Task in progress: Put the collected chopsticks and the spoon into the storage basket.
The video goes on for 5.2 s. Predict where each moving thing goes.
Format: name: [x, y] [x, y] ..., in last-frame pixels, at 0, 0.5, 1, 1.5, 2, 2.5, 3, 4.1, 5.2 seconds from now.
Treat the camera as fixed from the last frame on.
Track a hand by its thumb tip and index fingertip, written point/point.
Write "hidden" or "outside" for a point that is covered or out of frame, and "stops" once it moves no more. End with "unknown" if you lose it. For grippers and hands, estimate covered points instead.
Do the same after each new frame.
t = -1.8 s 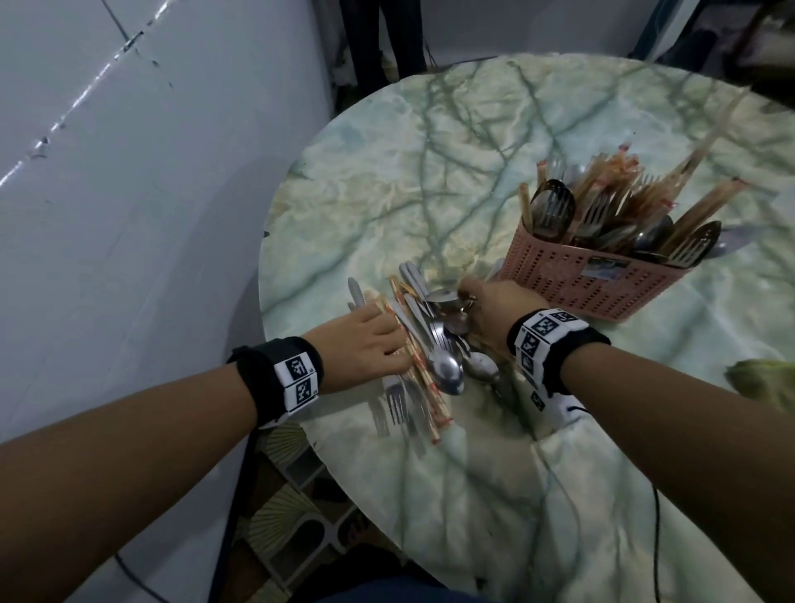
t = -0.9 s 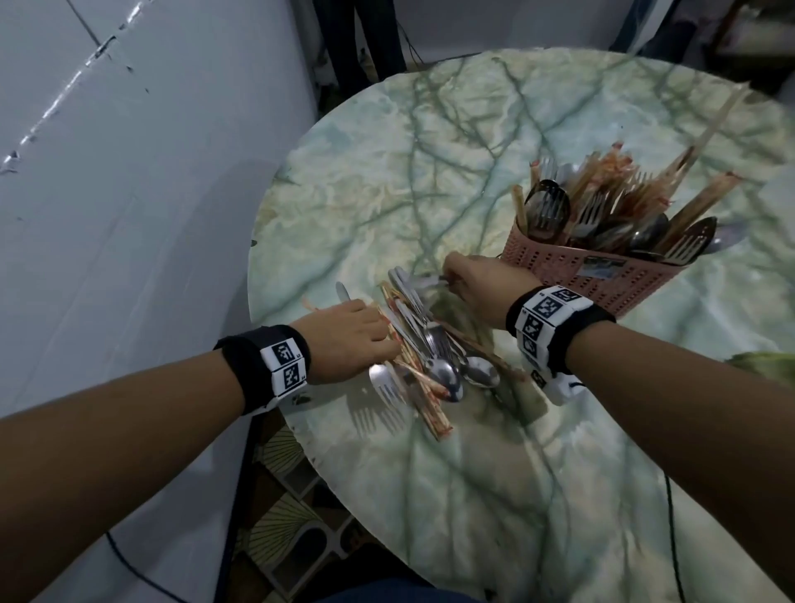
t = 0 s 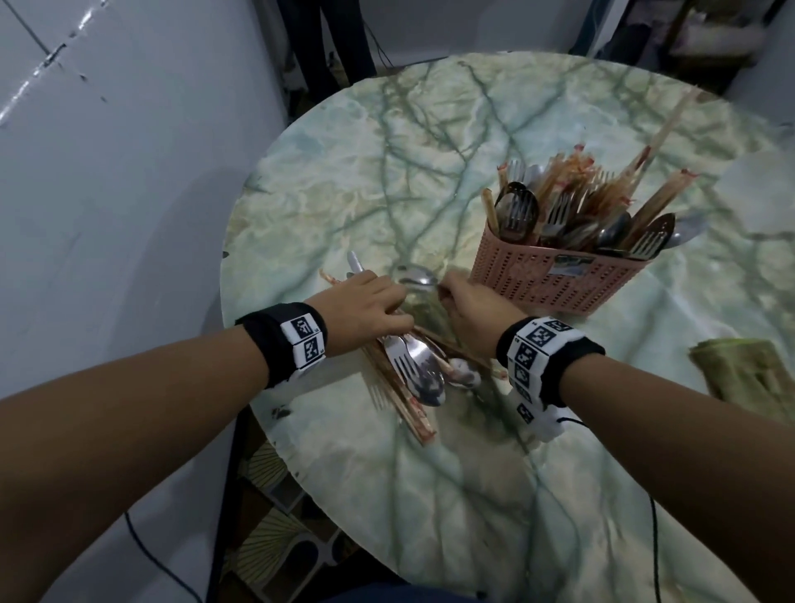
bunch of forks, spoon and wrapped chopsticks: [391, 336] [368, 370] [355, 384] [391, 367] [396, 363] [386, 374] [360, 401] [346, 402] [348, 403]
bunch of spoons and wrapped chopsticks: [430, 282] [425, 319] [429, 275] [436, 283] [441, 318] [435, 318] [425, 292] [409, 284] [387, 317]
left hand: [377, 315]/[395, 319] [361, 351]/[375, 352] [348, 355]/[363, 366] [376, 346]/[399, 338] [389, 349]/[396, 353] [383, 352]/[387, 355] [354, 383]/[366, 379] [343, 374]/[351, 375] [324, 380]/[360, 368]
right hand: [442, 298]/[443, 299] [430, 335]/[440, 335] [431, 293]/[441, 293] [438, 307]/[447, 300] [441, 333]/[460, 342] [436, 351]/[450, 344] [436, 317]/[426, 304] [413, 305]/[418, 308] [401, 319]/[398, 316]

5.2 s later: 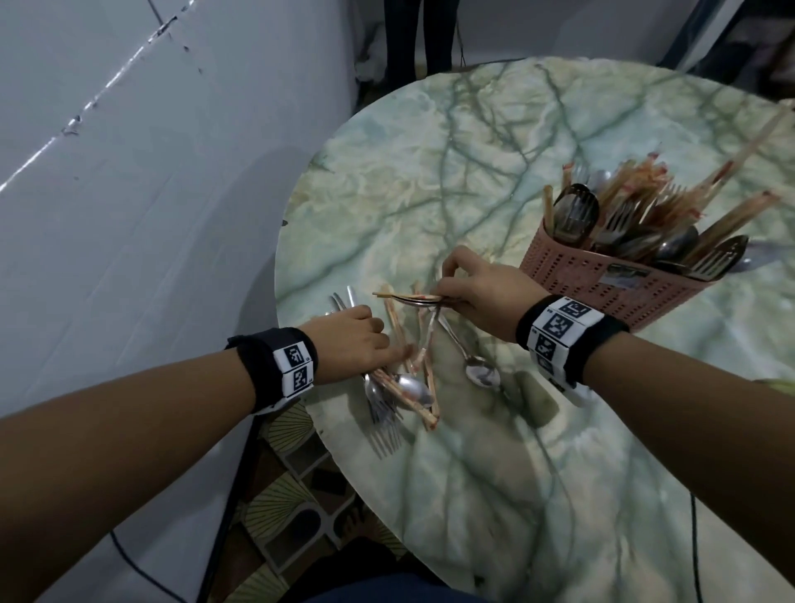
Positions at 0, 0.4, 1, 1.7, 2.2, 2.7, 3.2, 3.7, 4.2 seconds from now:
bunch of forks, spoon and wrapped chopsticks: [379, 375] [384, 373] [421, 368] [373, 392] [373, 385] [433, 258] [522, 208] [530, 188] [527, 189]
bunch of spoons and wrapped chopsticks: [429, 300] [438, 293] [463, 295] [454, 334] [443, 264] [564, 176] outside outside [748, 224]
pink perforated cutlery basket: [606, 283] [606, 283] [606, 283] [606, 283] [606, 283] [606, 283] [585, 282] [581, 286] [579, 289]
left hand: [359, 350]/[395, 344] [386, 347]/[392, 352] [416, 336]/[418, 344] [378, 349]/[385, 358] [372, 348]/[384, 351] [428, 269]/[416, 265] [553, 226]/[544, 238] [543, 218]/[540, 214] [542, 218]/[535, 213]
right hand: [443, 302]/[440, 300] [454, 297]/[453, 295] [470, 319]/[473, 303] [473, 343]/[468, 353] [453, 284]/[455, 278] [548, 202]/[550, 196] [761, 226]/outside outside [707, 240]/[680, 243]

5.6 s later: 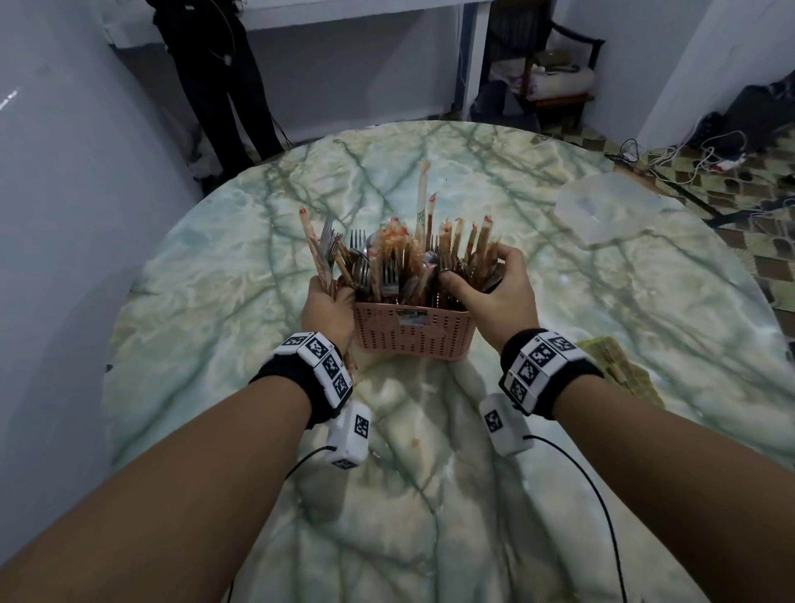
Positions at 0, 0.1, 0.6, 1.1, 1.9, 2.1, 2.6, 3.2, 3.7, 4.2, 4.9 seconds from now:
bunch of forks, spoon and wrapped chopsticks: [327, 271] [327, 272] [331, 322] [409, 180] [453, 224] [472, 239] [467, 268] [467, 267] [496, 275] hidden hidden
left hand: [344, 286]/[338, 278] [344, 284]/[337, 277] [337, 326]/[341, 319] [448, 182]/[437, 217] [462, 229]/[453, 229] [476, 246]/[463, 241] [483, 262]/[476, 245] [495, 269]/[511, 232] [511, 259]/[494, 240] [540, 277]/[552, 259] [495, 287]/[488, 244]
right hand: [444, 273]/[482, 252] [445, 276]/[479, 253] [451, 269]/[476, 251] [457, 271]/[476, 260] [468, 301]/[477, 249] [464, 315]/[481, 249] [460, 308]/[475, 248] [467, 300]/[484, 250] [458, 296]/[467, 249] [482, 302]/[475, 280] [460, 312]/[474, 256]

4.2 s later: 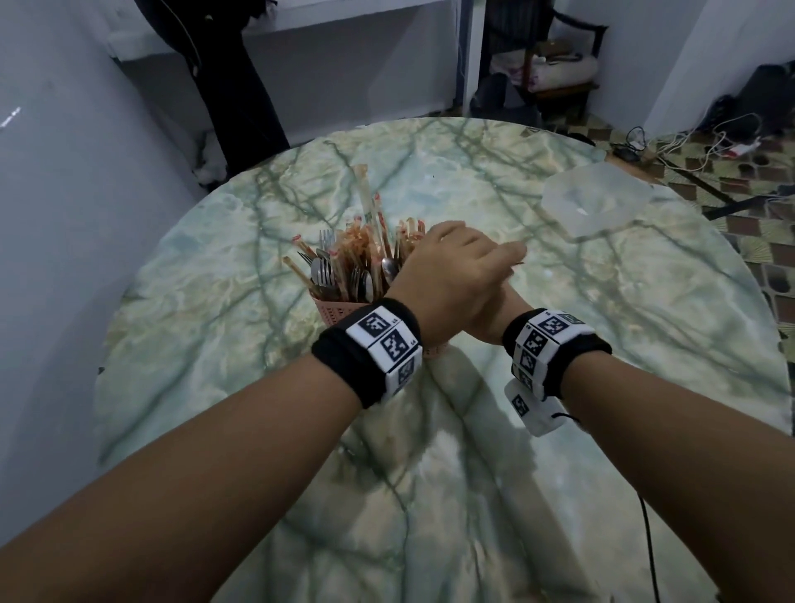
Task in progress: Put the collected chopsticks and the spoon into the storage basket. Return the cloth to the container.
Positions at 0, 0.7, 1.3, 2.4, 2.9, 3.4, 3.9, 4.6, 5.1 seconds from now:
bunch of forks, spoon and wrapped chopsticks: hidden hidden [415, 269] [308, 227] [310, 226] hidden hidden hidden hidden
pink perforated cutlery basket: [379, 322] [379, 322] [382, 323] [291, 286] stops
folded olive-green cloth: [603, 358] [603, 358] [603, 358] [603, 358] [603, 358] [603, 358] [554, 370] [639, 332] [759, 320]
left hand: [499, 272]/[511, 253] [458, 283]/[451, 240] [352, 324]/[318, 292] [249, 288]/[225, 274] [277, 329]/[251, 311] [423, 370]/[401, 335] [544, 379]/[512, 353] [588, 333]/[559, 307] [751, 297]/[704, 273]
right hand: [452, 298]/[447, 277] [428, 309]/[442, 252] [429, 318]/[439, 292] [324, 269]/[332, 258] [351, 303]/[379, 276] [504, 363]/[535, 334] [591, 381]/[621, 368] [670, 319]/[669, 316] outside

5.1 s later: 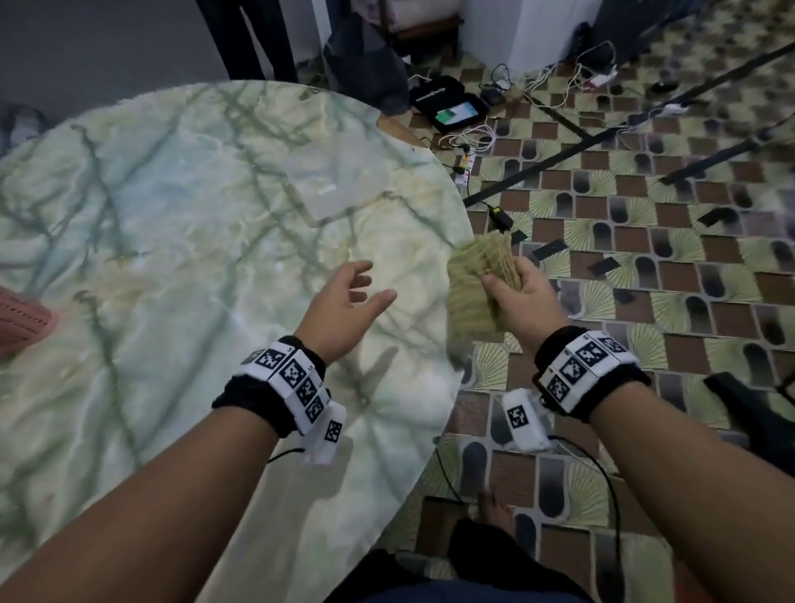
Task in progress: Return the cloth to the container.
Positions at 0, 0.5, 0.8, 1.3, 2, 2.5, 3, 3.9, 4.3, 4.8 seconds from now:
folded olive-green cloth: [481, 287] [525, 243] [515, 238] [492, 239] [495, 189] [457, 144] [392, 128] [320, 148] [307, 180] [318, 180]
left hand: [392, 288]/[371, 262] [466, 228]/[442, 211] [451, 214]/[431, 196] [429, 211]/[409, 199] [463, 150]/[437, 145] [435, 113]/[409, 109] [377, 99]/[349, 99] [333, 158]/[303, 180] [340, 193]/[335, 205] [325, 155]/[345, 174]
right hand: [484, 276]/[482, 268] [544, 222]/[543, 212] [528, 213]/[526, 204] [503, 213]/[499, 203] [520, 148]/[517, 141] [480, 104]/[473, 99] [407, 84]/[402, 78] [329, 108]/[328, 101] [312, 140]/[306, 136] [321, 135]/[305, 146]

